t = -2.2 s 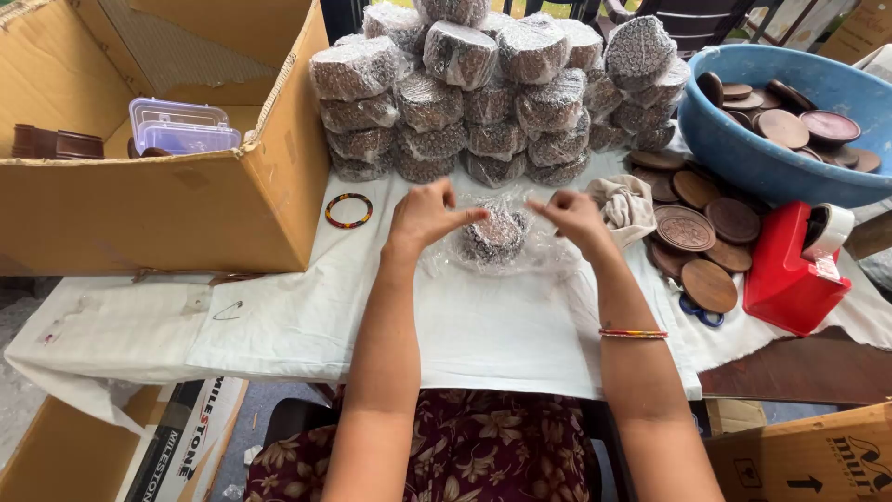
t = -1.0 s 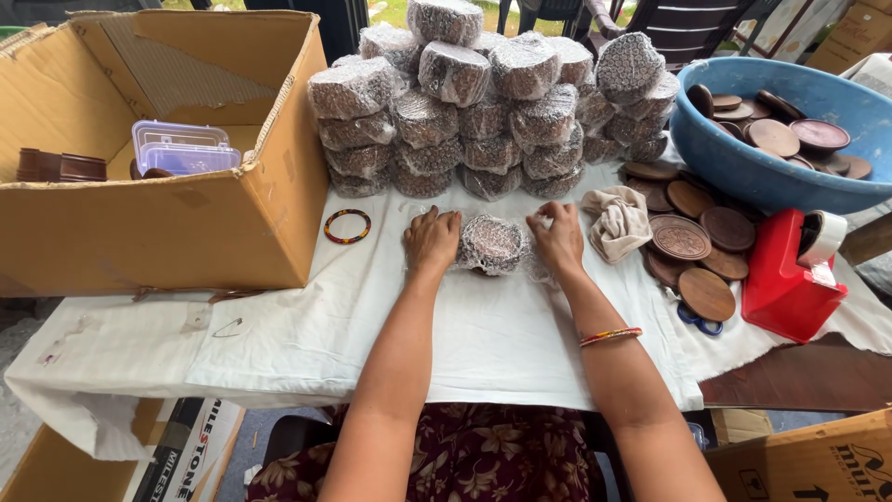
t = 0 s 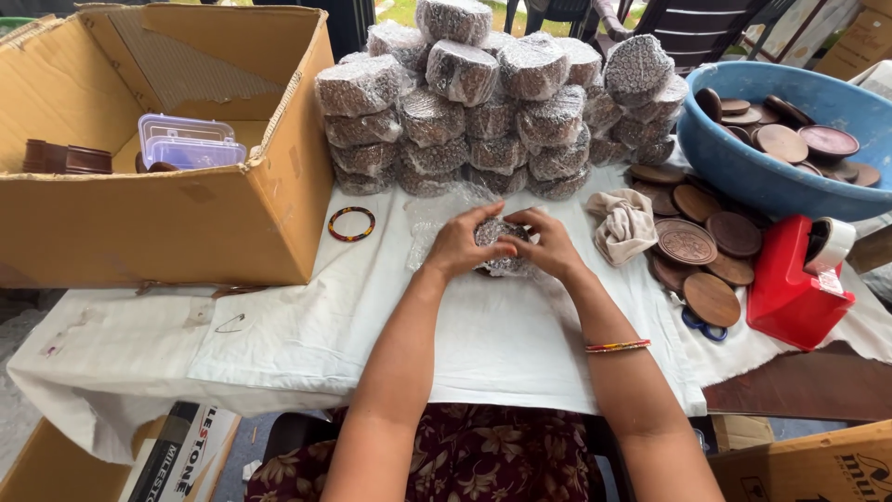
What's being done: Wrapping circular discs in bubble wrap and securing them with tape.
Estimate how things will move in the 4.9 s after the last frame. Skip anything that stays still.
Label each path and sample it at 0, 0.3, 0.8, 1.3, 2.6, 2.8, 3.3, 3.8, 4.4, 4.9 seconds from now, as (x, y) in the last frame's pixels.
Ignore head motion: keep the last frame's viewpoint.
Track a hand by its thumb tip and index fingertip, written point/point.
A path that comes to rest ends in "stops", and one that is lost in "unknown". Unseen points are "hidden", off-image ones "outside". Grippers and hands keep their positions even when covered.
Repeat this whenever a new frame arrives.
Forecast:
clear bubble wrap sheet: (491, 237) (497, 235) (495, 237) (493, 227) (519, 229) stops
left hand: (515, 255)/(502, 206) (508, 277)/(489, 190) (498, 287)/(485, 186) (485, 266)/(473, 208) (508, 281)/(486, 198) (510, 286)/(491, 198) (520, 263)/(503, 195) (522, 281)/(499, 190) (522, 264)/(503, 192) (514, 285)/(490, 189)
right hand: (500, 242)/(505, 220) (501, 260)/(504, 214) (506, 286)/(504, 210) (487, 283)/(513, 199) (576, 204)/(586, 209) (547, 199)/(558, 205) (504, 264)/(524, 194) (525, 223)/(537, 205) (514, 236)/(530, 196) (513, 279)/(522, 198)

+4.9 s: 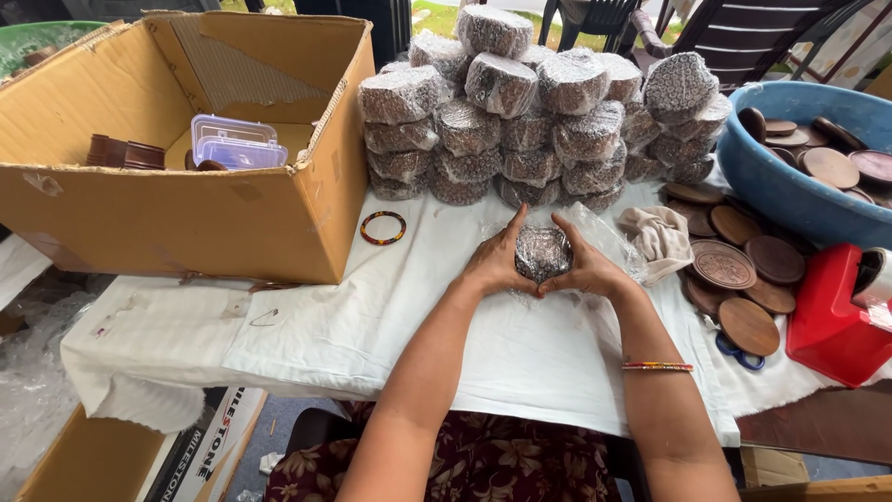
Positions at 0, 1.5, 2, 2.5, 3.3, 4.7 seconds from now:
stack of round wooden discs: (542, 254) (548, 229) (543, 250) (539, 252) (534, 255) (526, 264)
clear bubble wrap sheet: (551, 250) (550, 203) (546, 270) (544, 262) (538, 261) (542, 270)
left hand: (540, 299)/(521, 201) (533, 225)/(524, 209) (541, 247)/(536, 234) (524, 243)/(540, 231) (532, 271)/(518, 231) (533, 259)/(525, 256)
right hand: (541, 293)/(553, 212) (547, 227)/(588, 198) (541, 237)/(565, 239) (549, 236)/(564, 248) (544, 243)/(552, 248) (565, 262)/(574, 255)

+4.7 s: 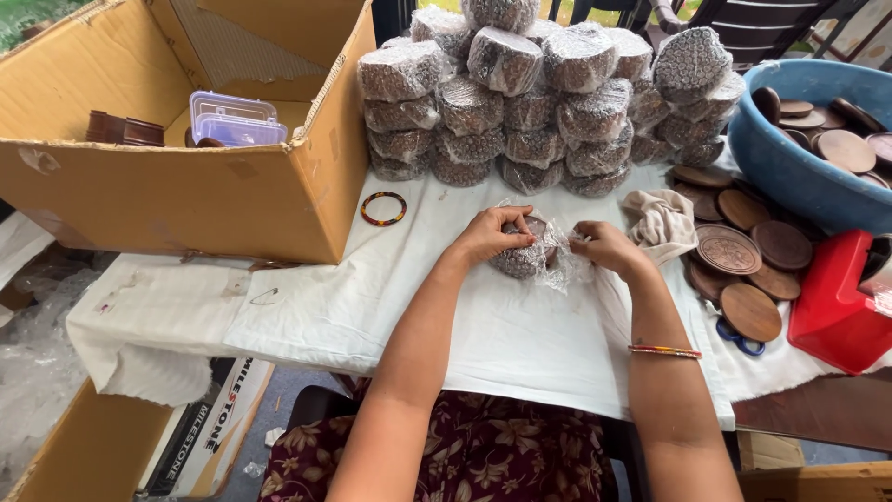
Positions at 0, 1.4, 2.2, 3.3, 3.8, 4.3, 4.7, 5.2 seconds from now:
left hand: (534, 243)/(526, 239) (534, 241)/(522, 238) (516, 206)/(477, 197) (498, 213)/(479, 215) (491, 216)/(487, 220) (488, 199)/(477, 214) (471, 203)/(463, 216) (475, 196)/(467, 216)
right hand: (568, 246)/(578, 239) (563, 204)/(574, 187) (527, 239)/(538, 241) (526, 246)/(538, 246) stops

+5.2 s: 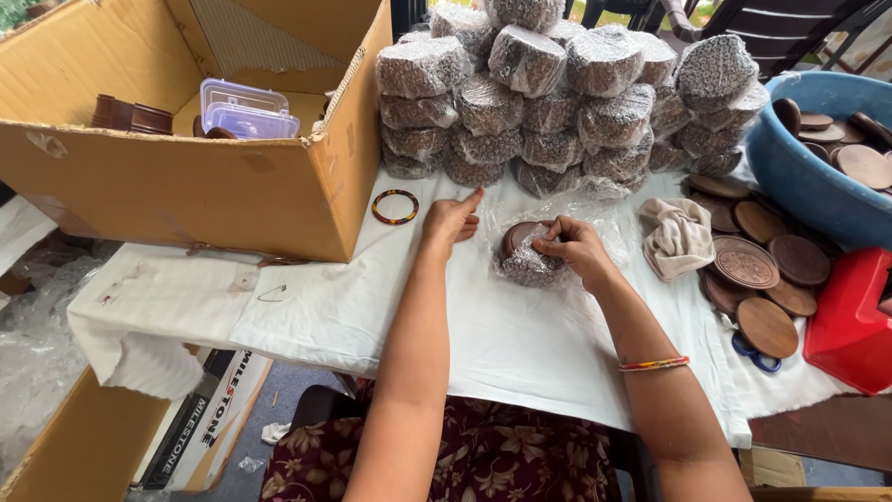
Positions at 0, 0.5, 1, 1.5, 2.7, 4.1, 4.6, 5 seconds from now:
left hand: (481, 190)/(473, 210) (481, 199)/(480, 203) (486, 198)/(482, 204) (488, 197)/(487, 200) (541, 241)/(536, 240) (542, 252)/(534, 248) (540, 250)/(535, 243) (544, 250)/(540, 240)
right hand: (536, 242)/(547, 243) (536, 243)/(548, 244) (536, 241)/(548, 242) (537, 242)/(547, 243) (542, 243)/(551, 239) (569, 226)/(574, 224) (562, 260)/(565, 252) (547, 243)/(547, 236)

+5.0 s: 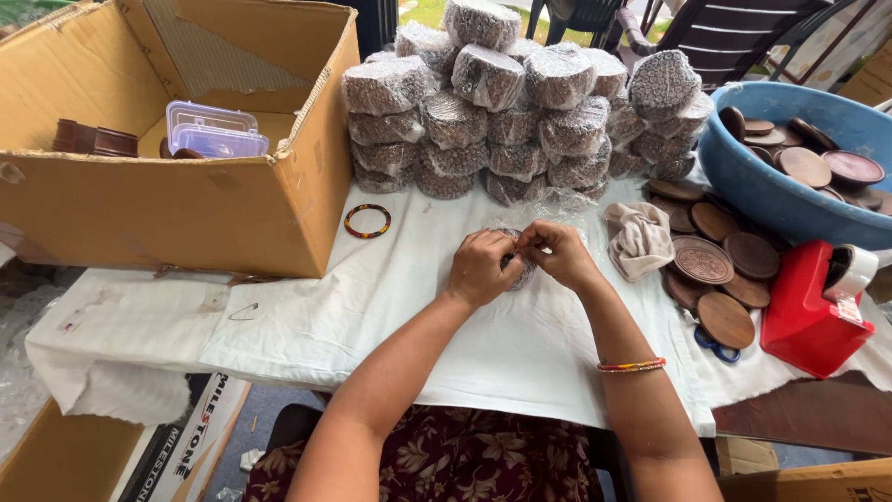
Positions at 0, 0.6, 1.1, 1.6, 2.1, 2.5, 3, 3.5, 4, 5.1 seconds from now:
clear bubble wrap sheet: (523, 251) (520, 265) (518, 256) (518, 257) (515, 244) (519, 243) (533, 241) (532, 236) (547, 235) (534, 231)
left hand: (519, 257)/(515, 248) (517, 252)/(512, 240) (511, 251)/(506, 205) (513, 251)/(485, 193) (510, 248)/(505, 211) (495, 234)/(509, 218) (528, 302)/(517, 252) (522, 289)/(513, 255) (529, 286)/(519, 246) (527, 291)/(522, 234)
right hand: (523, 251)/(522, 243) (535, 231)/(537, 216) (517, 219)/(508, 195) (517, 222)/(523, 223) (517, 250)/(514, 246) (516, 265)/(511, 260) (588, 206)/(594, 201) (550, 215)/(559, 209) (619, 187)/(625, 182) (552, 208)/(561, 204)

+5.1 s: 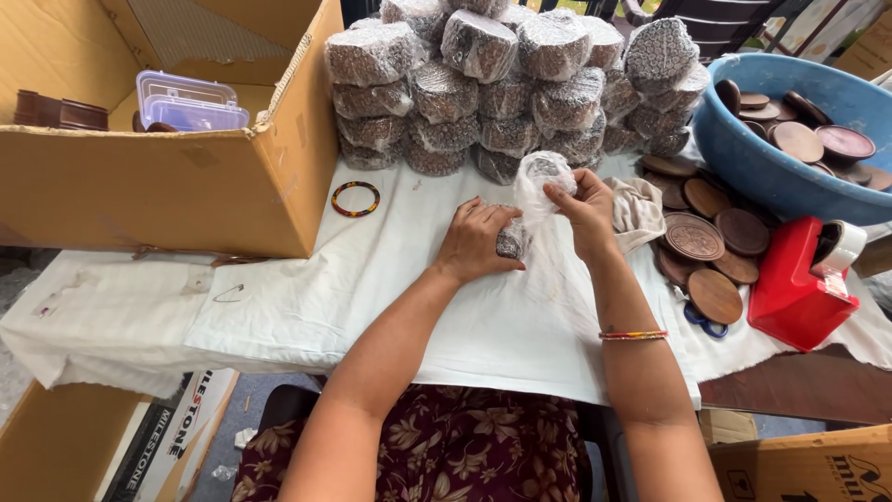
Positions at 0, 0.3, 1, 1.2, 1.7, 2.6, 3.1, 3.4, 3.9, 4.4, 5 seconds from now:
clear bubble wrap sheet: (531, 209) (540, 204) (539, 209) (540, 207) (532, 227) (516, 204) (528, 208) (529, 210) (545, 208) (513, 229) (511, 231)
right hand: (549, 185)/(559, 181) (582, 174)/(598, 185) (591, 182)/(592, 172) (615, 169)/(622, 158) (542, 245)/(530, 187) (521, 227)/(523, 180) (534, 198)/(537, 192) (529, 203)/(534, 200) (588, 173)/(632, 173) (531, 238)/(521, 214) (521, 224)/(514, 213)

